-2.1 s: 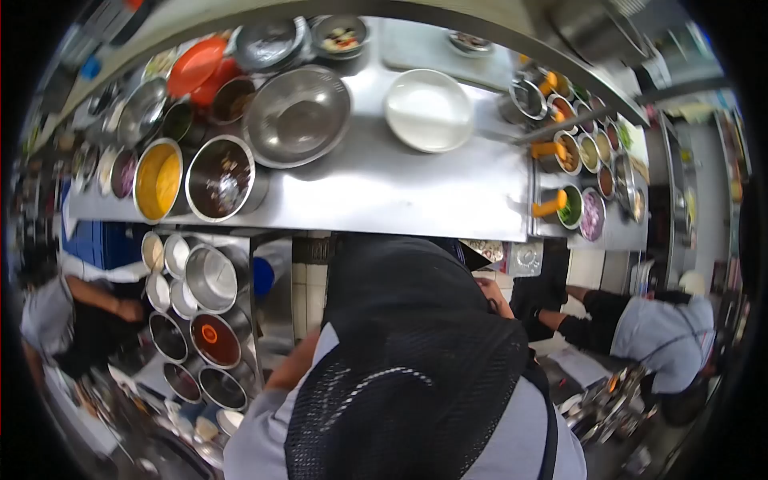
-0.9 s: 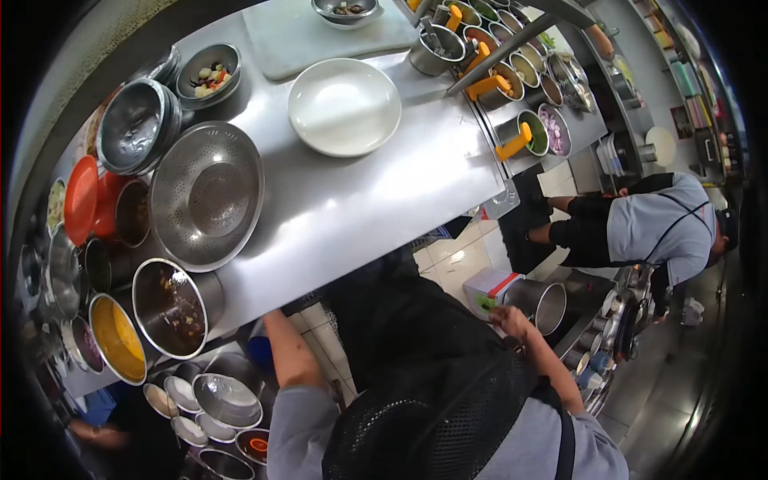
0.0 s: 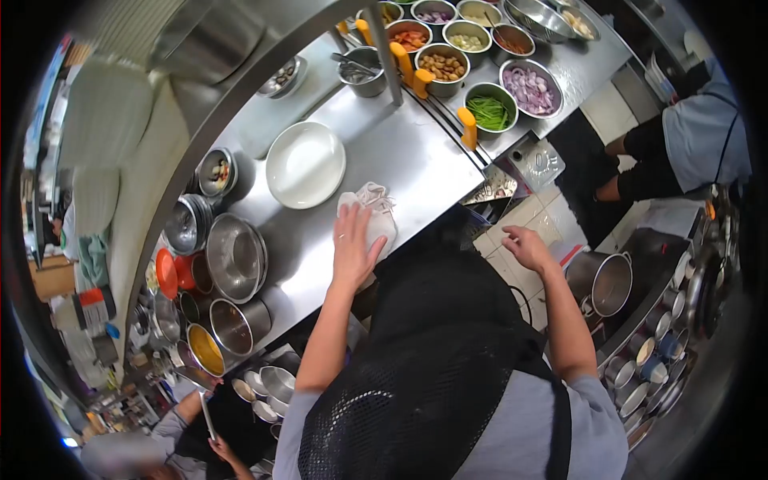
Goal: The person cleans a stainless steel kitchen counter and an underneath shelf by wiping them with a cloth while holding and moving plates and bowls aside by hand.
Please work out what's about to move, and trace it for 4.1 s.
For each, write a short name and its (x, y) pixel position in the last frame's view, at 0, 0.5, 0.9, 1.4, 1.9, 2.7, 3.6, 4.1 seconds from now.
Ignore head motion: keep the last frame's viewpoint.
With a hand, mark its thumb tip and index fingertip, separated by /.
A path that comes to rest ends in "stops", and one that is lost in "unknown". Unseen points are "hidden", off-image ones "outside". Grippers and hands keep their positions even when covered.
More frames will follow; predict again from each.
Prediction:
white cleaning cloth: (370, 216) (417, 123) (434, 133) (461, 184) (368, 278) (306, 281) (437, 166) (417, 227)
left hand: (383, 239)/(362, 209) (416, 127)/(396, 107) (441, 136)/(444, 113) (464, 196)/(475, 180) (373, 289)/(377, 283) (331, 281)/(304, 255) (457, 173)/(437, 146) (412, 240)/(427, 221)
right hand: (505, 240)/(505, 231) (549, 264)/(551, 258) (544, 252)/(545, 247) (511, 304)/(515, 297) (463, 341)/(468, 334) (488, 336)/(493, 328) (523, 357)/(522, 354) (546, 325)/(545, 320)

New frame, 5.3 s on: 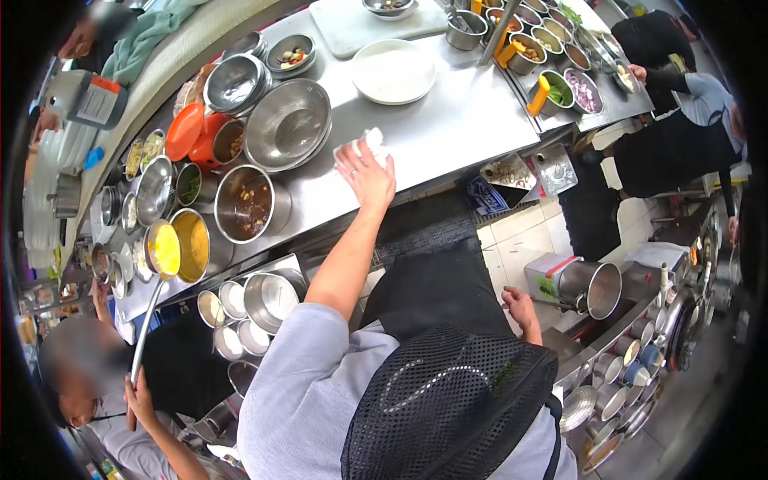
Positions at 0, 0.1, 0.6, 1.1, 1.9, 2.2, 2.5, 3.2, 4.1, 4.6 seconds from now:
white cleaning cloth: (367, 150) (390, 138) (461, 125) (420, 110) (399, 64) (407, 60) (399, 65) (387, 60) (400, 107) (418, 48)
white round plates: (394, 72) (394, 72) (393, 71) (370, 97) (326, 163) (322, 170) (325, 167) (324, 173) (321, 156) (330, 153)
left hand: (389, 159)/(359, 140) (414, 148)/(382, 126) (398, 92)/(389, 104) (367, 135)/(349, 127) (321, 213)/(305, 204) (319, 221)/(303, 214) (322, 220)/(302, 209) (328, 225)/(308, 219) (326, 204)/(306, 204) (335, 203)/(310, 202)
right hand: (503, 294)/(504, 289) (506, 284)/(507, 279) (477, 133)/(484, 113) (386, 123)/(382, 109) (395, 43)/(395, 38) (404, 39)/(402, 35) (386, 40)/(385, 37) (376, 61)/(378, 51) (398, 113)/(383, 114) (393, 50)/(411, 33)

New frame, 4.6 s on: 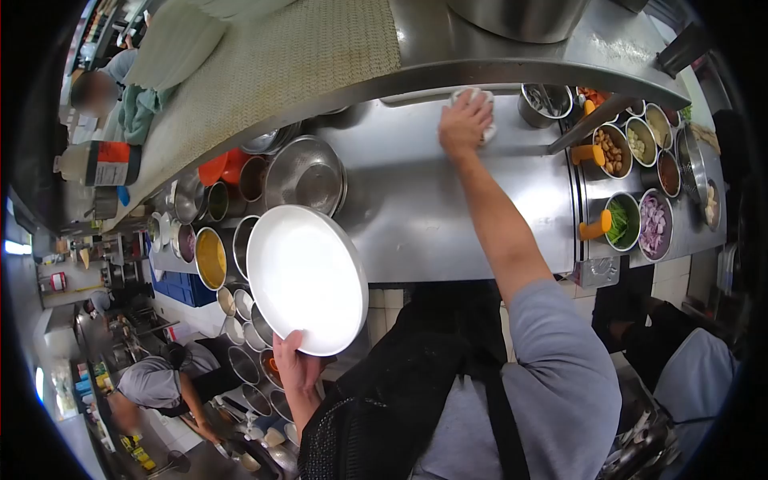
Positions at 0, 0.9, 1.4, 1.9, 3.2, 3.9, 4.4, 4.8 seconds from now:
white cleaning cloth: (475, 115) (504, 133) (542, 160) (430, 227) (473, 269) (544, 137) (563, 130) (614, 107)
white round plates: (307, 280) (398, 178) (405, 155) stops
left hand: (296, 334)/(289, 307) (379, 229)/(375, 211) (397, 193)/(396, 185) (373, 304)/(387, 306) (351, 337)/(352, 331) (369, 291)/(368, 281) (366, 285)/(366, 276) (358, 288)/(359, 278)
right hand: (446, 108)/(472, 91) (507, 140)/(500, 122) (533, 171)/(535, 147) (425, 243)/(418, 220) (477, 283)/(481, 263) (548, 134)/(576, 150) (571, 119)/(592, 132) (620, 84)/(647, 96)

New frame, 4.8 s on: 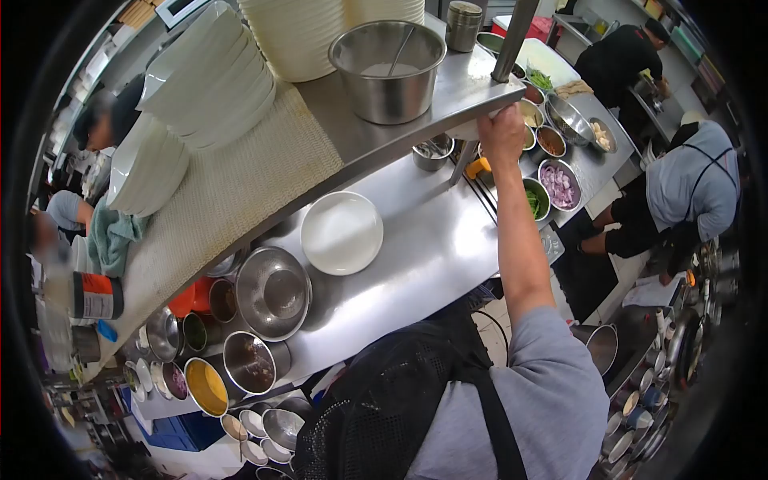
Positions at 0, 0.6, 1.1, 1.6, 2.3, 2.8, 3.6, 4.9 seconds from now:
white cleaning cloth: (478, 126) (453, 164) (439, 209) (451, 230) (392, 194) (439, 220) (419, 181) (436, 202)
steel cup with utensils: (433, 151) (433, 151) (433, 151) (433, 151) (433, 151) (433, 151) (383, 176) (396, 179)
left hand: (350, 365)/(346, 358) (349, 373)/(344, 366) (351, 368)/(347, 360) (352, 380)/(348, 369) (363, 384)/(355, 378) (406, 191)/(405, 196) (366, 186)/(365, 182) (376, 197)/(374, 189)
right hand: (476, 108)/(498, 103) (449, 165)/(472, 169) (446, 210)/(455, 204) (484, 214)/(493, 202) (384, 208)/(374, 189) (433, 240)/(425, 218) (411, 170)/(414, 158) (424, 178)/(420, 174)

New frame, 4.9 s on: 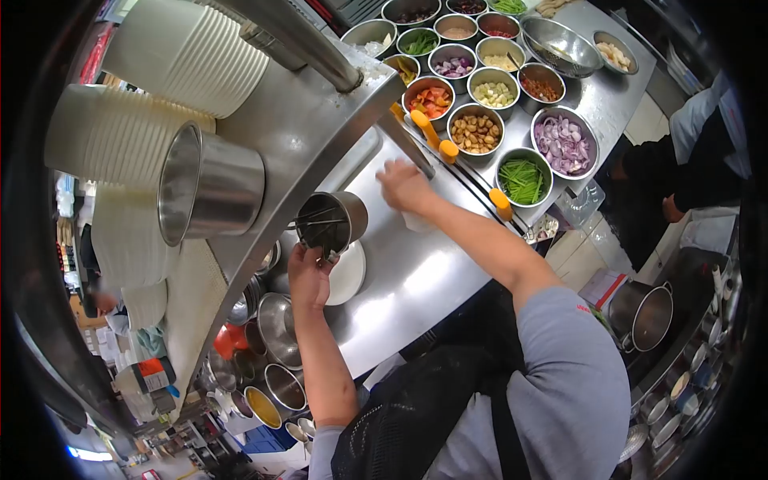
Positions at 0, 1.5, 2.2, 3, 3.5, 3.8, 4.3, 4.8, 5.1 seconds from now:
white cleaning cloth: (412, 206) (430, 215) (451, 203) (424, 201) (471, 270) (434, 228) (494, 248) (389, 331) (498, 260)
steel cup with utensils: (331, 222) (351, 197) (359, 178) (368, 162) (384, 165) stops
left hand: (318, 247)/(316, 238) (342, 218)/(343, 212) (349, 200)/(350, 196) (360, 179)/(364, 175) (378, 181)/(379, 177) (355, 190)/(364, 197) (358, 364)/(365, 363) (349, 426)/(355, 425) (350, 430)/(355, 430)
right hand: (387, 187)/(383, 182) (431, 225)/(431, 209) (423, 207)/(433, 198) (401, 216)/(398, 200) (461, 275)/(457, 277) (408, 243)/(405, 220) (473, 264)/(478, 246) (386, 354)/(383, 341) (480, 253)/(499, 251)

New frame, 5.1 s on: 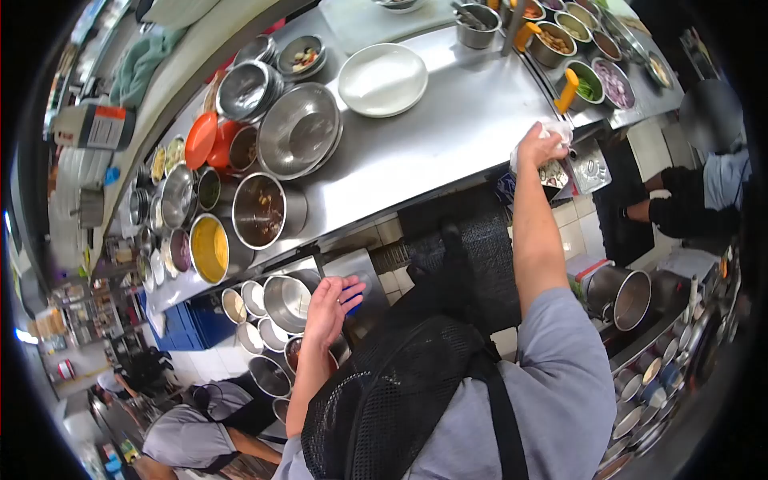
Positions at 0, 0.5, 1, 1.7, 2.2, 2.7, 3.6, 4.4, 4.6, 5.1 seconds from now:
white cleaning cloth: (546, 140) (346, 239) (496, 125) (438, 163) (479, 125) (348, 149) (370, 218) (323, 188) (342, 138) (341, 213)
steel colander nested with bowl: (299, 130) (299, 130) (299, 130) (315, 143) (342, 220) (330, 281) (323, 285) (312, 286) (314, 284) (327, 335)
left hand: (336, 280)/(342, 283) (321, 294)/(328, 297) (328, 256)/(332, 256) (330, 179)/(331, 174) (357, 270)/(350, 258) (357, 324)/(350, 316) (355, 329)/(346, 320) (341, 334)/(334, 324) (337, 330)/(329, 319) (350, 375)/(339, 361)
right hand: (537, 122)/(550, 131) (335, 232)/(343, 220) (532, 112)/(537, 109) (449, 165)/(437, 154) (492, 114)/(495, 102) (339, 140)/(330, 122) (359, 219)/(350, 228) (319, 201)/(304, 186) (330, 152)/(322, 135) (342, 229)/(325, 222)

